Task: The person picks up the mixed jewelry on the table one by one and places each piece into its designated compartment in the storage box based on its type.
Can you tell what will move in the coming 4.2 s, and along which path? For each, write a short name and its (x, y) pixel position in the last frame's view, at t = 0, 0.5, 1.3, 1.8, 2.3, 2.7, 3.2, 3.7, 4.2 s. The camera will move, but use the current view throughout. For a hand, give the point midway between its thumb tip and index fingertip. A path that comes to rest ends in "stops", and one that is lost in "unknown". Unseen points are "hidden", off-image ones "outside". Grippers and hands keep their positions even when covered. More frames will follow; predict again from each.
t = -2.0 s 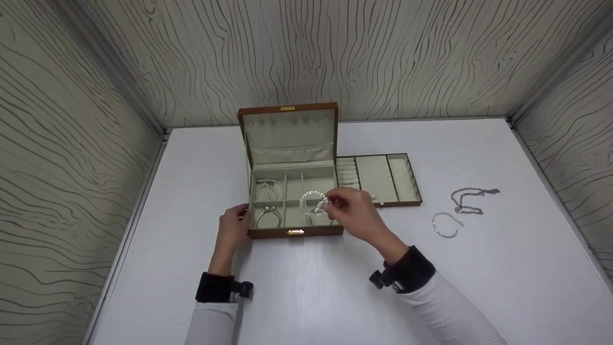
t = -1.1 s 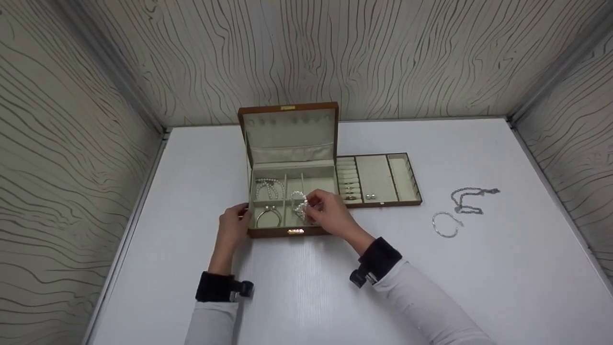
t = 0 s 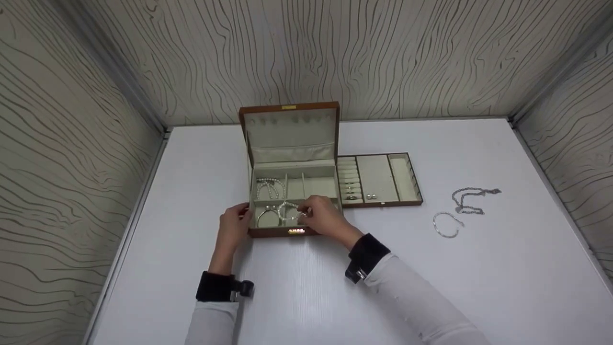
right hand: (306, 224) (299, 222) (298, 227) (299, 229) (299, 226) (289, 225) (303, 233) stops

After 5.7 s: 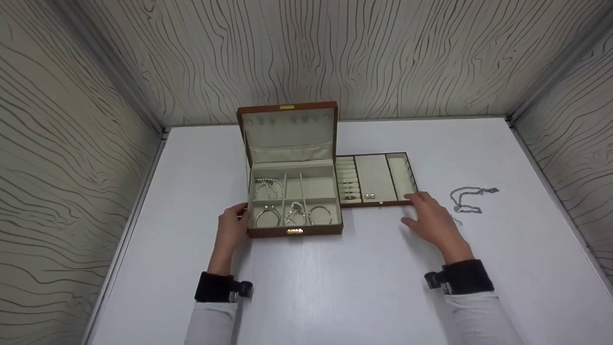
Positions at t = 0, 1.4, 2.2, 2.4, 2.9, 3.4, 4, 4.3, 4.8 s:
thin silver bangle: hidden (443, 222) (432, 216) (426, 212) (389, 202) (343, 190) (319, 185) (316, 183) (313, 186)
right hand: (411, 215) (443, 230) (435, 223) (427, 219) (388, 210) (342, 200) (322, 191) (320, 189) (315, 191)

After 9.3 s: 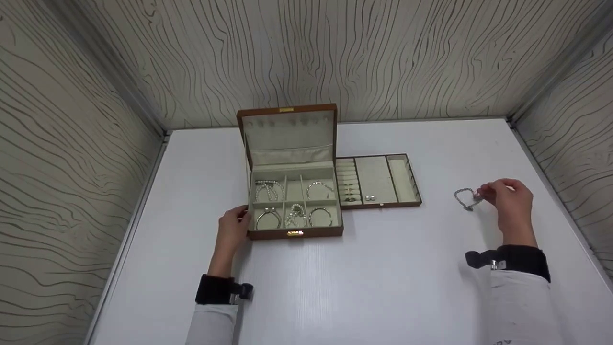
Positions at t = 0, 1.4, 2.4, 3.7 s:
silver chain necklace: (468, 198) (453, 172) (401, 159) (354, 155)
left hand: (257, 218) (258, 217) (296, 182) (304, 171)
right hand: (500, 191) (480, 146) (426, 126) (369, 127)

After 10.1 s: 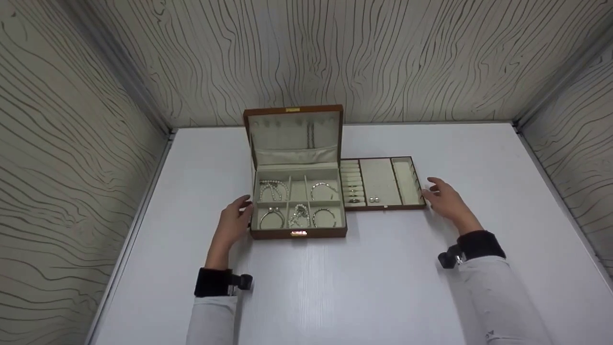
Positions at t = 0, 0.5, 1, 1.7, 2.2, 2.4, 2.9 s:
brown jewelry tray with cream lining: (381, 183) (381, 183) (384, 186) (394, 195) (399, 193) (398, 188) (384, 186)
left hand: (259, 208) (261, 211) (261, 211) (263, 211) (261, 209) (261, 207) (271, 200)
right hand: (432, 193) (424, 192) (428, 200) (440, 214) (447, 214) (448, 211) (434, 206)

